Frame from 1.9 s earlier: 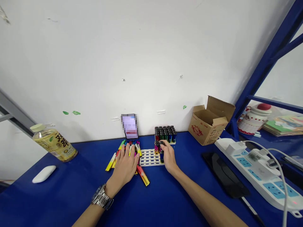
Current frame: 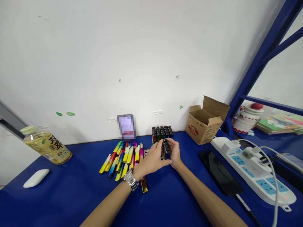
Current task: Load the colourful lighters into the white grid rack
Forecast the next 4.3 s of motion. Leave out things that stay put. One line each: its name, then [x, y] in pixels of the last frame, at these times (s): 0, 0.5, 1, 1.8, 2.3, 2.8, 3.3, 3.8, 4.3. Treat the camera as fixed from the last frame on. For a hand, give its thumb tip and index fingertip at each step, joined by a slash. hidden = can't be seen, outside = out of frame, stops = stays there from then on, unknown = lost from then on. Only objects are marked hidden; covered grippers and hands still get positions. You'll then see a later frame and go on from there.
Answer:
white grid rack: [157, 160] [159, 162] [155, 154] [166, 159] [167, 159] [171, 162] [170, 157] [173, 155] [175, 160]
bunch of metallic lighters: [166, 151] [167, 151] [153, 135] [147, 152] hidden hidden hidden hidden hidden
yellow metallic lighter: hidden hidden hidden [163, 141] [163, 141] [161, 147] [152, 152] stops
left hand: [172, 162]/[165, 140] [174, 164]/[171, 143] [161, 139]/[157, 132] [155, 147]/[148, 150] [149, 147]/[150, 146] [164, 144]/[162, 151] [152, 150]/[150, 155] [156, 165]/[156, 164] [150, 184]/[153, 178]
right hand: [172, 140]/[164, 141] [173, 140]/[167, 142] [165, 143]/[163, 134] [168, 141]/[164, 139] [168, 141]/[163, 140] [166, 141]/[161, 144] [170, 138]/[163, 144] [173, 137]/[165, 141] [183, 168]/[180, 154]

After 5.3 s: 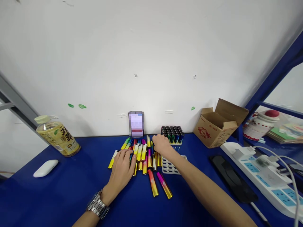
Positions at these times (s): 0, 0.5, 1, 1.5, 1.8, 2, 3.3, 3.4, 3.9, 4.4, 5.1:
blue and gold lighter: hidden [173, 140] [177, 143] [178, 148] [176, 147] [175, 147] [176, 154] [176, 154] [178, 147] [172, 150] [172, 148]
gold lighter with black top: hidden hidden [135, 141] [148, 159] [145, 153] [146, 154] [148, 157] [148, 157] [153, 150] [166, 151] [164, 149]
left hand: [133, 155]/[134, 153] [135, 149]/[133, 151] [137, 143]/[136, 145] [148, 146]/[154, 158] [153, 151]/[150, 150] [151, 150]/[150, 159] [154, 153]/[148, 165] [154, 155]/[148, 166] [159, 148]/[159, 150] [166, 147]/[165, 153] [164, 146]/[165, 149]

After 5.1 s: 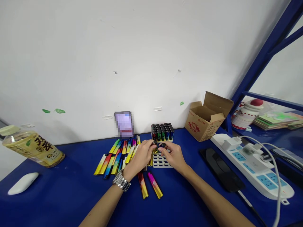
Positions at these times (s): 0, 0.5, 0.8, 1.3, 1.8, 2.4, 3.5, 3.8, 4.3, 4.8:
white grid rack: [163, 161] [163, 161] [161, 161] [163, 156] [170, 157] stops
yellow gradient lighter: hidden hidden hidden [133, 144] [133, 145] [133, 144] [159, 147] [159, 146] [161, 145] hidden
shiny gold lighter: hidden hidden hidden hidden hidden [141, 159] [173, 132] [171, 134] [170, 134] [159, 142]
left hand: [154, 145]/[155, 149] [141, 144]/[145, 146] [136, 149]/[132, 152] [134, 144]/[132, 145] [133, 134]/[133, 140] [132, 138]/[127, 148] [154, 148]/[158, 152] [154, 147]/[158, 152] [125, 124]/[123, 122] [162, 140]/[161, 138]
right hand: [159, 147]/[158, 149] [155, 149]/[157, 151] [156, 149]/[159, 151] [161, 143]/[165, 147] [137, 173]/[134, 160] [144, 161]/[141, 151] [174, 136]/[173, 136] [174, 137]/[172, 136] [173, 137]/[171, 136] [164, 147]/[159, 145]

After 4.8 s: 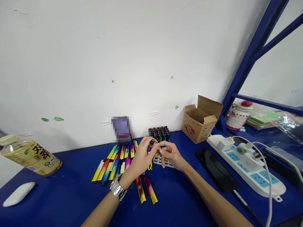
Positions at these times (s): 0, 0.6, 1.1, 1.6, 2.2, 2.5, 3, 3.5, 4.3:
magenta and gold lighter: [151, 190] [151, 190] [151, 190] [151, 190] [151, 190] [151, 190] [151, 190] [151, 190] [150, 160]
shiny gold lighter: [156, 146] [140, 139] [141, 144] [154, 150] [156, 151] [156, 151] [154, 155] [154, 155] hidden
gold gradient lighter: hidden hidden hidden hidden hidden hidden [144, 165] [143, 168] [130, 160]
left hand: [158, 144]/[158, 142] [145, 137]/[140, 147] [144, 144]/[139, 152] [155, 146]/[152, 154] [151, 152]/[154, 154] [153, 153]/[154, 156] [140, 162]/[137, 163] [142, 172]/[139, 175] [127, 150]/[130, 149]
right hand: [160, 150]/[156, 148] [161, 145]/[163, 154] [161, 146]/[162, 155] [162, 145]/[162, 154] [162, 146]/[162, 154] [161, 146]/[163, 155] [163, 145]/[167, 155] [150, 196]/[156, 188] [149, 162]/[150, 163]

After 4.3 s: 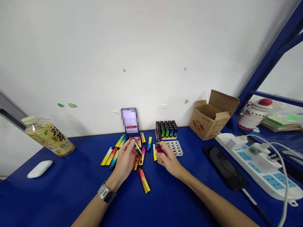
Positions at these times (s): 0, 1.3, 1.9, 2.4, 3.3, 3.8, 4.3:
red and gold lighter: [144, 180] [144, 180] [144, 180] [144, 180] [143, 156] [139, 139] [137, 147]
magenta and gold lighter: [159, 149] [171, 152] [167, 137] [165, 139] [164, 141] [164, 141] hidden
gold gradient lighter: [137, 149] [138, 155] [155, 148] [159, 150] stops
white and yellow lighter: [155, 153] [155, 153] [155, 153] [157, 159] [162, 173] [157, 172] [176, 137]
left hand: [135, 139]/[137, 138] [144, 149]/[141, 159] [155, 147]/[155, 150] [158, 150]/[158, 155] [147, 156]/[144, 162] [141, 145]/[134, 146] [140, 141]/[137, 145]
right hand: [156, 152]/[157, 153] [170, 139]/[169, 155] [169, 134]/[166, 135] [165, 137]/[166, 144] [152, 162]/[157, 159] [157, 178]/[159, 172] [171, 137]/[173, 136]

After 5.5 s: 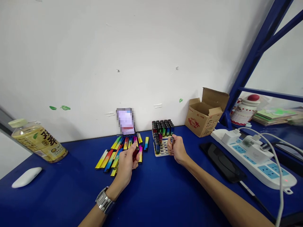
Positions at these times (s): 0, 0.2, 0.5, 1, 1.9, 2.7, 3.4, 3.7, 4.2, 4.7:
red and gold lighter: [136, 152] [136, 152] [138, 151] [140, 150] [169, 134] [161, 144] hidden hidden hidden hidden
white and yellow lighter: [172, 142] [171, 142] [163, 139] [164, 138] hidden hidden hidden hidden hidden hidden
pink and yellow lighter: [141, 154] [141, 154] hidden hidden [141, 151] [147, 147] [164, 143] [167, 139] stops
dark magenta lighter: hidden hidden hidden hidden hidden hidden hidden [147, 168] [140, 171] [148, 157]
left hand: [137, 142]/[138, 161] [137, 142]/[139, 160] [137, 142]/[140, 160] [139, 143]/[145, 152] [143, 152]/[142, 152] [146, 153]/[147, 153] [138, 154]/[135, 156] [144, 155]/[142, 159] [136, 175]/[147, 172] [145, 161]/[145, 161]
right hand: [171, 134]/[173, 147] [170, 134]/[171, 147] [162, 137]/[162, 140] [167, 138]/[163, 140] [175, 131]/[174, 136] [160, 145]/[163, 149] [162, 141]/[168, 147] [167, 136]/[170, 142] [169, 134]/[170, 139] [166, 136]/[169, 141]

